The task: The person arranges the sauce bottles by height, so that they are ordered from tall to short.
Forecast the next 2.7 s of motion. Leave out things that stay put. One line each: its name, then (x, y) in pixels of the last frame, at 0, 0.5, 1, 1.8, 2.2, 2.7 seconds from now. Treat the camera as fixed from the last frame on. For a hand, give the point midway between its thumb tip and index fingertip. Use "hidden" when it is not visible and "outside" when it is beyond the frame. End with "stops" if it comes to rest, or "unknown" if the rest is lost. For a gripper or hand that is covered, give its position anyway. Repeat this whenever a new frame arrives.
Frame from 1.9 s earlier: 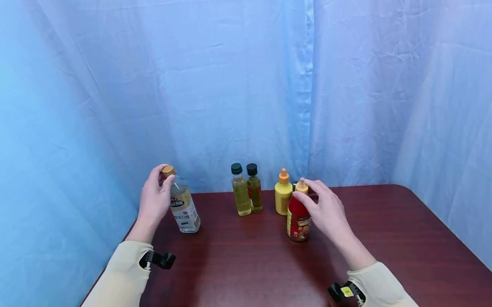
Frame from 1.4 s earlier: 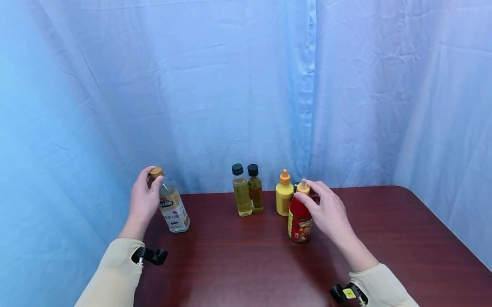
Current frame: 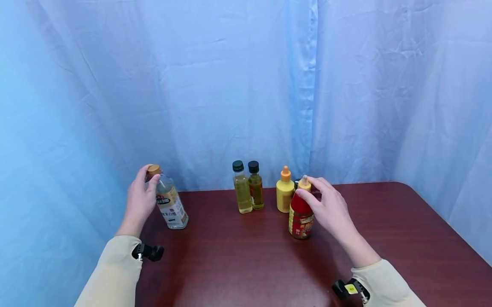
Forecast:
left hand: (163, 169) (159, 169) (158, 169) (157, 171) (157, 173) (154, 177)

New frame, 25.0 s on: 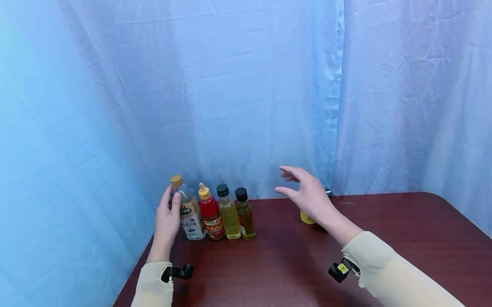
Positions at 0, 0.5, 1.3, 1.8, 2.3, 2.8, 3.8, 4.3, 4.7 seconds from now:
yellow squeeze bottle with orange cap: (306, 217) (306, 217) (306, 217) (306, 217) (308, 202) (307, 202) stops
right hand: (281, 178) (298, 176) (310, 175) (310, 182) stops

